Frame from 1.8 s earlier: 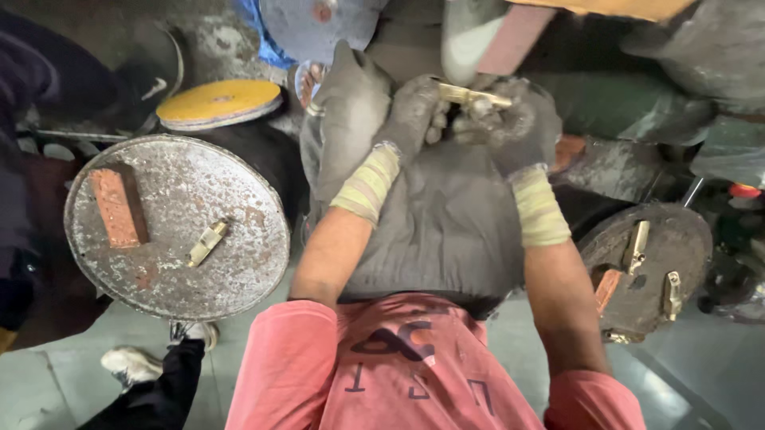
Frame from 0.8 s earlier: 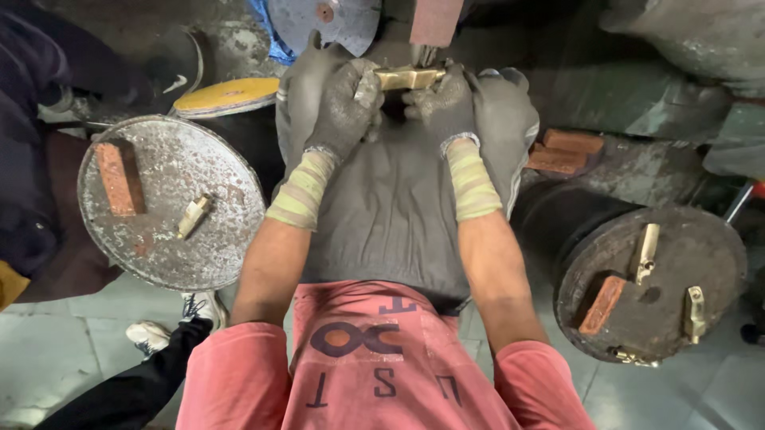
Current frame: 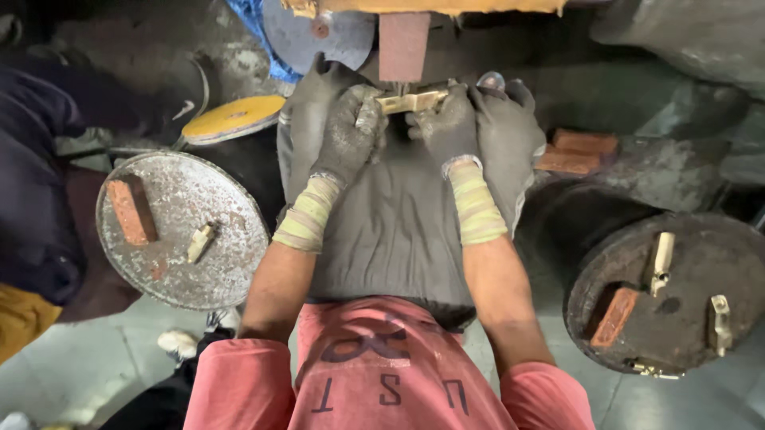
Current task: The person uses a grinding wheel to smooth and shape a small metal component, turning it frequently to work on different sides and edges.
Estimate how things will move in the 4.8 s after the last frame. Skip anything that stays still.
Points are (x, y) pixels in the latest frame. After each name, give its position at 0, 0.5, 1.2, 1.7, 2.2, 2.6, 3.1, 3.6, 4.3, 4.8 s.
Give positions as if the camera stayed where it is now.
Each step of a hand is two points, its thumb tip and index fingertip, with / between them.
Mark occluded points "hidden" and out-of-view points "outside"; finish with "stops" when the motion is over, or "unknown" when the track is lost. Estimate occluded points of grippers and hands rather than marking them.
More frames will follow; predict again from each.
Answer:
brass metal component: (412, 102) (427, 171) (423, 154) (433, 109) (427, 110) (422, 108) (411, 139) (399, 109) (406, 103) (412, 93)
left hand: (376, 102)/(382, 101) (380, 240)/(380, 202) (369, 123)/(379, 101) (388, 79)/(386, 58) (380, 81)/(380, 54) (379, 81)/(381, 56) (351, 115)/(367, 96) (359, 101)/(361, 96) (369, 87)/(369, 89) (374, 78)/(365, 60)
right hand: (423, 107)/(431, 91) (414, 198)/(419, 166) (438, 168)/(442, 138) (457, 115)/(457, 99) (444, 125)/(458, 108) (426, 129)/(445, 106) (430, 145)/(436, 112) (442, 97)/(409, 104) (437, 92)/(413, 98) (430, 88)/(414, 92)

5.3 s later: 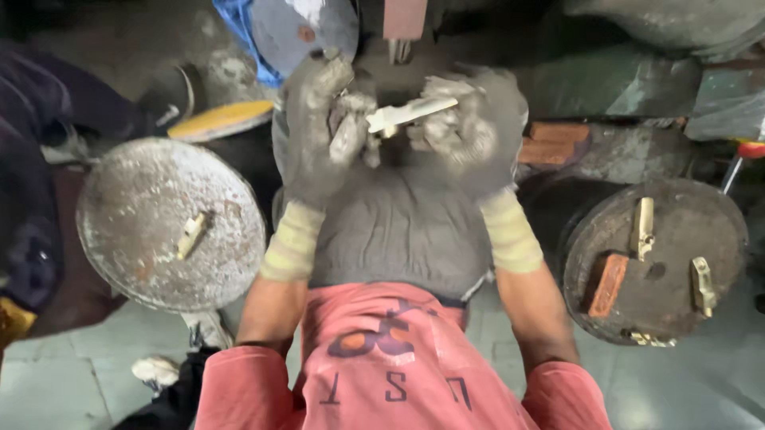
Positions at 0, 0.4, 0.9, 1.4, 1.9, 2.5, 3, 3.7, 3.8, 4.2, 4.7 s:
brass metal component: (410, 113) (415, 187) (426, 192) (446, 176) (472, 171) (386, 110) (419, 75) (436, 69) (435, 69) (423, 64) (441, 147)
orange polishing compound bar: (607, 285) (607, 285) (607, 285) (607, 285) (607, 285) (608, 248) (473, 141) (409, 112) (411, 114) (455, 117) (602, 260)
left hand: (356, 113)/(333, 70) (359, 194)/(346, 141) (370, 178)/(363, 117) (356, 128)/(371, 95) (417, 120)/(435, 124) (334, 81)/(344, 70) (383, 49)/(388, 36) (393, 55)/(393, 39) (392, 54)/(389, 37) (384, 48)/(382, 30) (396, 116)/(401, 86)
right hand: (431, 122)/(437, 91) (433, 192)/(450, 151) (479, 168)/(432, 165) (464, 197)/(470, 172) (498, 199)/(500, 169) (592, 247)/(617, 247) (482, 138)/(488, 102) (407, 106)/(406, 87) (411, 107)/(409, 87) (471, 112)/(457, 88) (587, 256)/(629, 249)

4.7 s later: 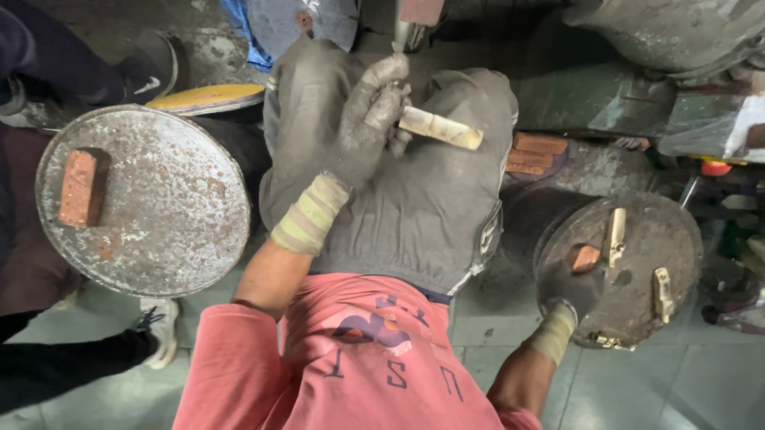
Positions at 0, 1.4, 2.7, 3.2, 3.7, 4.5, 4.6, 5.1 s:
brass metal component: (439, 128) (415, 67) (412, 63) (429, 135) (406, 149) (398, 57) stops
left hand: (395, 90)/(402, 61) (383, 33)/(382, 12) (379, 31)/(378, 10) (356, 86)/(378, 79) (354, 130)/(357, 107) (366, 31)/(374, 38) (365, 32)/(373, 39) (358, 30)/(366, 35)
right hand: (568, 256)/(609, 251) (469, 62)/(441, 66) (444, 62)/(438, 59) (461, 92)/(453, 62) (418, 166)/(422, 141) (406, 65)/(423, 44) (411, 58)/(419, 50) (406, 66)/(414, 51)

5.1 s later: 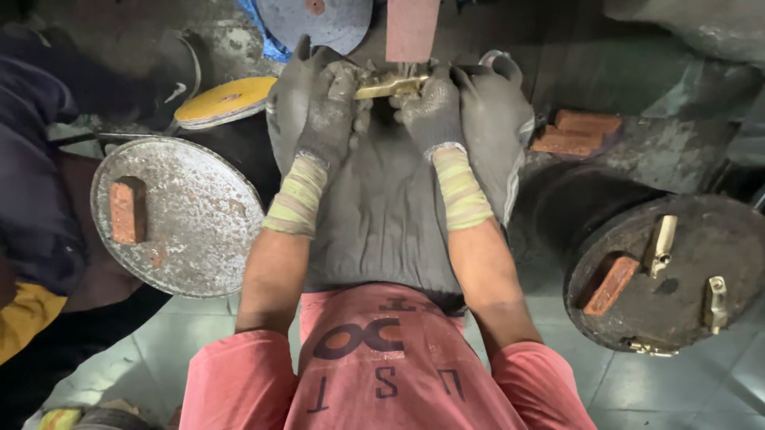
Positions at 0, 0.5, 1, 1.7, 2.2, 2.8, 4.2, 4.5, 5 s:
brass metal component: (390, 86) (396, 78) (396, 115) (394, 78) (403, 81) (401, 79) (404, 145) (389, 74) (391, 78)
left hand: (347, 67)/(359, 67) (352, 61)/(359, 62) (347, 91)/(367, 84) (357, 51)/(372, 49) (366, 51)/(379, 57) (362, 51)/(375, 55) (365, 109)/(383, 102) (351, 47)/(363, 47) (357, 46)/(367, 49)
right hand: (406, 90)/(415, 70) (413, 78)/(418, 64) (435, 137)/(436, 104) (429, 87)/(421, 71) (425, 98)/(434, 80) (429, 87)/(437, 73) (433, 181)/(444, 156) (425, 83)/(419, 76) (416, 91)/(425, 83)

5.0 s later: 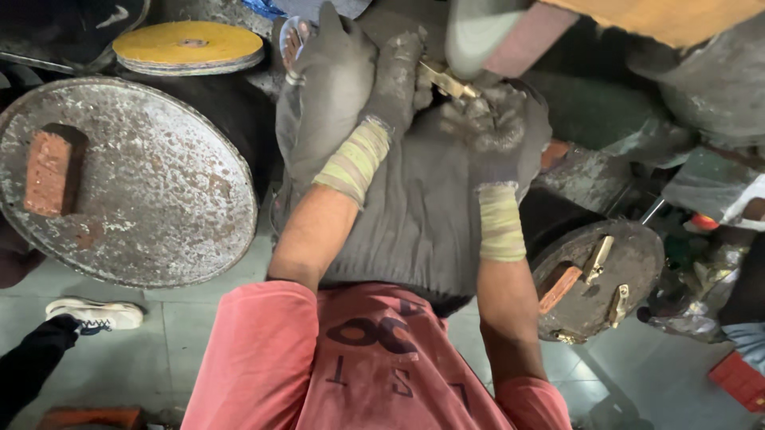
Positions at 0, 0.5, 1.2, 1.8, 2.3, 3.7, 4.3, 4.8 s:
brass metal component: (447, 81) (452, 82) (478, 116) (451, 77) (450, 76) (536, 251) (540, 257) (504, 194)
left hand: (417, 35)/(422, 39) (418, 33)/(425, 35) (437, 94)/(441, 88) (429, 63)/(429, 63) (427, 55)/(427, 54) (585, 201)/(600, 187) (583, 212)/(591, 197) (507, 149)/(521, 141)
right hand: (479, 105)/(481, 95) (488, 108)/(487, 99) (504, 139)/(516, 104) (473, 79)/(482, 66) (473, 81)/(482, 63) (508, 291)/(527, 271) (512, 310)/(530, 279) (531, 247)/(532, 214)

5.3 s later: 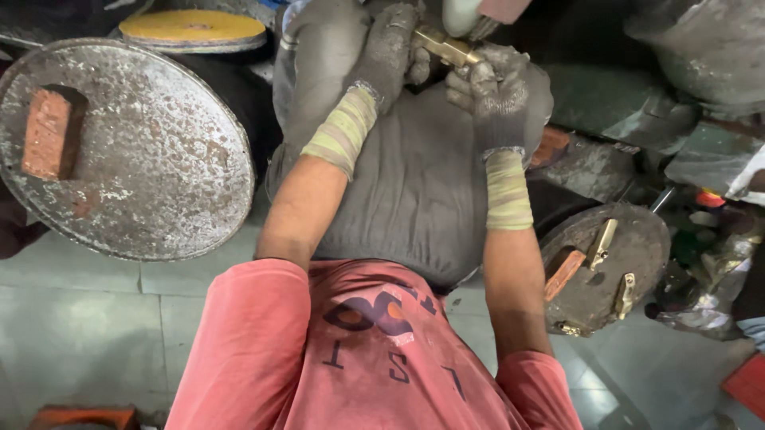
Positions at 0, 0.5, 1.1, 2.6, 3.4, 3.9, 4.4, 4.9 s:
brass metal component: (445, 49) (449, 66) (474, 69) (463, 57) (462, 60) (457, 93) (177, 186) (153, 182)
left hand: (408, 9)/(420, 14) (411, 21)/(423, 26) (417, 26)/(435, 31) (431, 13)/outside (426, 8)/outside (419, 45)/(430, 34) (126, 207)/(128, 193) (105, 196)/(76, 188)
right hand: (474, 56)/(471, 49) (477, 88)/(485, 76) (506, 97)/(521, 77) (534, 60)/(497, 57) (521, 64)/(512, 56) (504, 94)/(483, 86) (502, 178)/(492, 148) (587, 193)/(593, 185)

